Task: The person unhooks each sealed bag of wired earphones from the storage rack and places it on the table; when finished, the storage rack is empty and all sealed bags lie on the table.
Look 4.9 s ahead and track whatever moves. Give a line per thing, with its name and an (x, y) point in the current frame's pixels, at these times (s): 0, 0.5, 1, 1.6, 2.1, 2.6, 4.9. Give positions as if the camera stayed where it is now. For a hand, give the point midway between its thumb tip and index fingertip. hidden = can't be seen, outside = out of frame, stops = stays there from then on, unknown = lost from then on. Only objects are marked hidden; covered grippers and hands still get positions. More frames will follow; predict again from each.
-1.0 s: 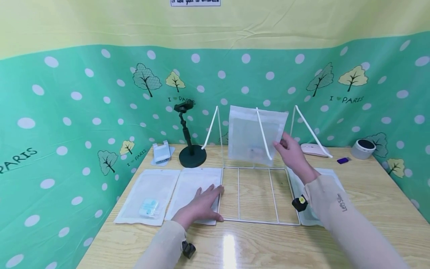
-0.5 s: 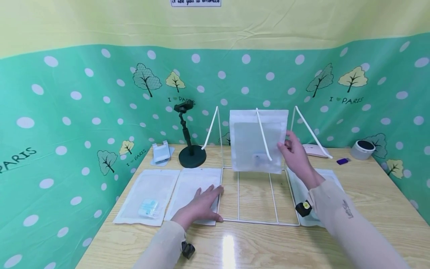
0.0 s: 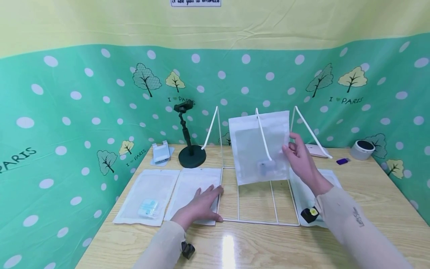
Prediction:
translucent sealed bag of earphones: (261, 148) (263, 156) (266, 164) (271, 177) (276, 188) (282, 195) hidden
right hand: (284, 140) (288, 147) (292, 153) (297, 163) (304, 173) (317, 178) unknown

